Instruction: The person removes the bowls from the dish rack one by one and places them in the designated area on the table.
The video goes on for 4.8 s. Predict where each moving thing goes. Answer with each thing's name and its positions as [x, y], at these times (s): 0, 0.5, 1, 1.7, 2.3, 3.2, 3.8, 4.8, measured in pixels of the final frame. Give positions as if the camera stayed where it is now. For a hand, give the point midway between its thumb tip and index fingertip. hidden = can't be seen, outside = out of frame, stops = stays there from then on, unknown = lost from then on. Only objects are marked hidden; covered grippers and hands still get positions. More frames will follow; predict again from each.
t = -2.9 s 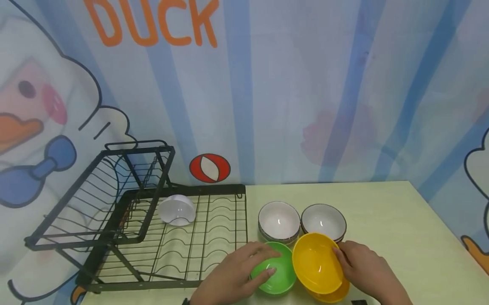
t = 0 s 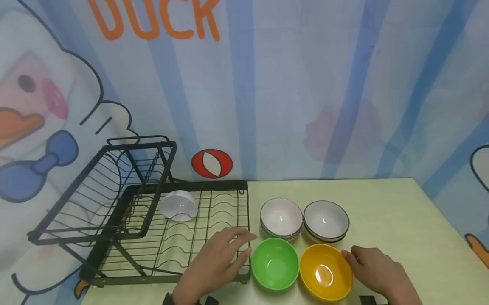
plain white plastic bowl: [179, 206] [179, 206] [179, 206] [179, 206] [179, 206] [179, 206] [188, 203] [190, 205]
left hand: [252, 237] [248, 232] [238, 224] [225, 215] [214, 207] [200, 200] [193, 200] [193, 201]

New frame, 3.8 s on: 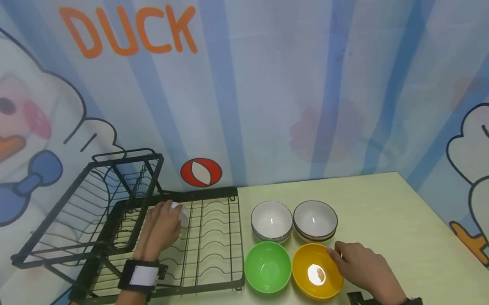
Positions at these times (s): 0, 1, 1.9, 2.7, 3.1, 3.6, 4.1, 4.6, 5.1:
plain white plastic bowl: [176, 213] [178, 215] [178, 216] [175, 213] [173, 212] [178, 210] [181, 210] [189, 211] [195, 214]
left hand: [184, 209] [184, 210] [182, 216] [172, 209] [171, 206] [175, 205] [179, 206] [184, 208] [190, 210]
right hand: [324, 249] [324, 250] [324, 251] [325, 249] [326, 249] [325, 249] [324, 248] [321, 245] [317, 238]

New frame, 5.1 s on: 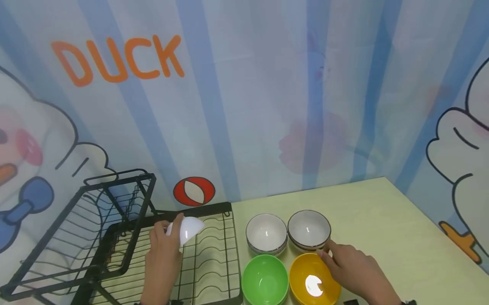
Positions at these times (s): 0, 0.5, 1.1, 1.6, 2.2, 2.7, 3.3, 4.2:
plain white plastic bowl: [188, 229] [199, 234] [213, 240] [220, 241] [226, 244] [237, 249] [247, 255] [257, 262]
left hand: [184, 227] [193, 231] [204, 237] [209, 239] [214, 242] [224, 246] [232, 249] [242, 254]
right hand: [313, 246] [311, 245] [309, 242] [309, 243] [302, 244] [287, 248] [273, 251] [272, 253]

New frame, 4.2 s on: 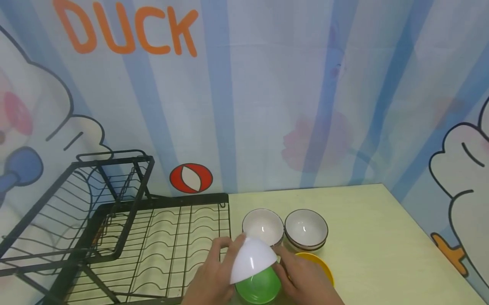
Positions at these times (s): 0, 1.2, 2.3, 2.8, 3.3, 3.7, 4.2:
plain white plastic bowl: [252, 258] [264, 266] [286, 257] [302, 253] [328, 247] [337, 252] [348, 256]
left hand: [238, 249] [253, 257] [264, 261] [265, 265] [263, 263] stops
right hand: [268, 250] [275, 253] [297, 251] [313, 249] [337, 240] [344, 243] [353, 246]

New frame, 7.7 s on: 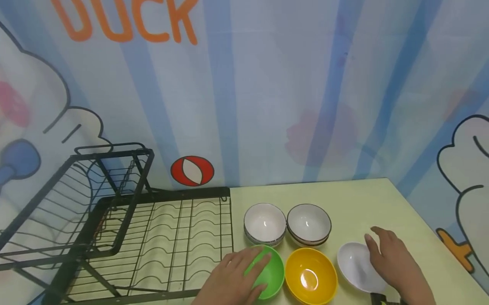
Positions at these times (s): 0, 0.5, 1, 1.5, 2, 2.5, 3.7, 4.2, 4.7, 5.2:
left hand: [266, 261] [258, 248] unknown
right hand: [358, 226] [315, 216] [286, 220] unknown

